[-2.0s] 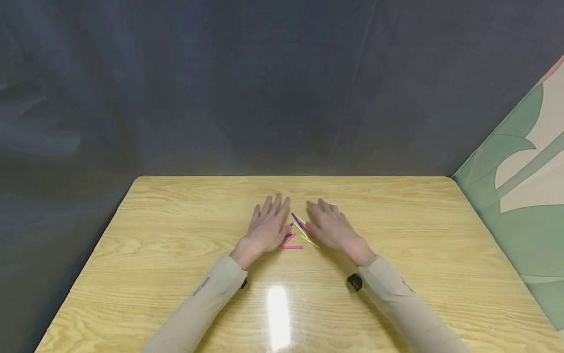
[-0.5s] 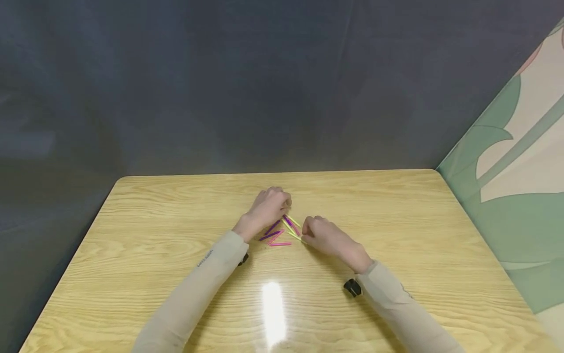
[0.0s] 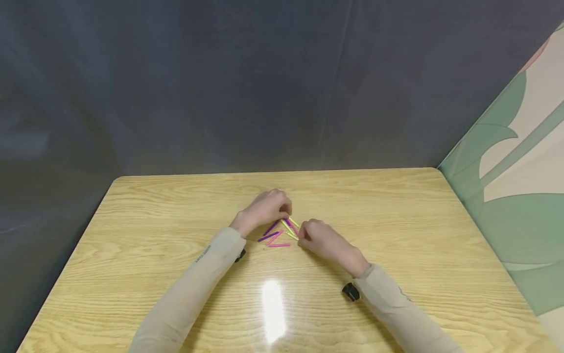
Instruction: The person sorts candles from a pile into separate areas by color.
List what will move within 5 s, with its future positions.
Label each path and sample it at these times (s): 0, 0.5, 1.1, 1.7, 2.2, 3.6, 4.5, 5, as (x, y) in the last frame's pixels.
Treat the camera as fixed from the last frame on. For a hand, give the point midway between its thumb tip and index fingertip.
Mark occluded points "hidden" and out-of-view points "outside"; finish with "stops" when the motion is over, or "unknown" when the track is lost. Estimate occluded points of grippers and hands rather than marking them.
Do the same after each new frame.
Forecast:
yellow candle: (293, 222) (293, 221) (294, 220) (290, 218) (291, 216) (281, 200) (281, 194) (281, 193)
yellow candle: (293, 236) (293, 236) (294, 238) (297, 240) (298, 239) (303, 227) (304, 224) (305, 222)
left hand: (296, 216) (297, 216) (297, 216) (293, 214) (292, 212) (278, 200) (281, 196) (282, 194)
right hand: (307, 241) (307, 241) (310, 240) (313, 241) (313, 241) (316, 230) (317, 227) (317, 226)

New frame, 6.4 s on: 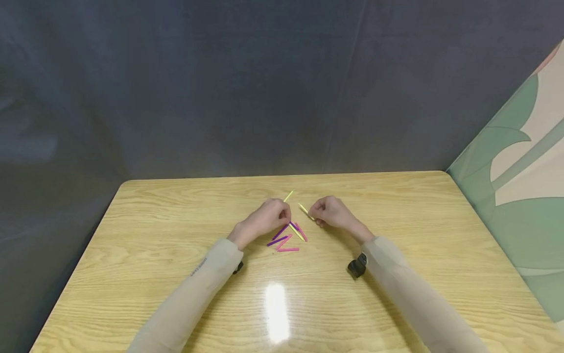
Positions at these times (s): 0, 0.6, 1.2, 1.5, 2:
yellow candle: (307, 212) (303, 204) (301, 198) stops
right hand: (317, 215) (314, 206) (312, 200) stops

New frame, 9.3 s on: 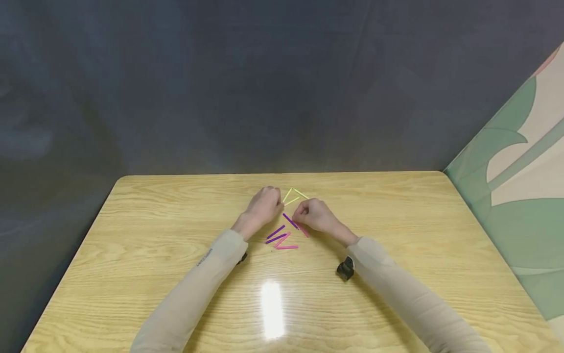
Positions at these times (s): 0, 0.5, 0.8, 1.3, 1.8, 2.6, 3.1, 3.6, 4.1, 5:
purple candle: (276, 232) (276, 232) (276, 232) (276, 232) (277, 231) (277, 230) (277, 229) (276, 225) (269, 219) (257, 215)
left hand: (285, 207) (282, 215) (281, 221) (282, 229) (282, 236) (278, 233) (276, 234) (280, 230) (275, 222) (263, 219)

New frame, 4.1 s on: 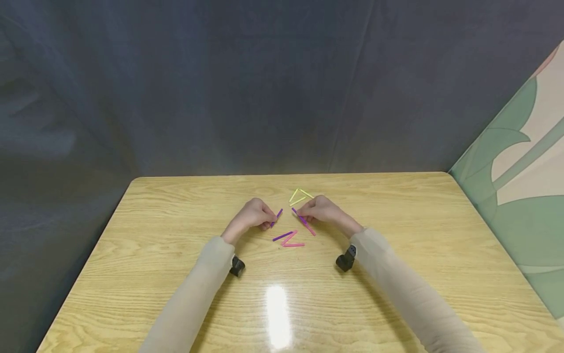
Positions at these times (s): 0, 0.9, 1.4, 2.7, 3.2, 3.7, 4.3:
purple candle: (277, 218) (265, 214) stops
purple candle: (299, 216) (299, 216) (299, 215) (295, 215) (294, 213) (288, 212) (277, 213)
left hand: (282, 221) (271, 218) (267, 217) stops
right hand: (305, 216) (305, 216) (305, 215) (301, 216) (301, 214) (294, 212) (283, 213)

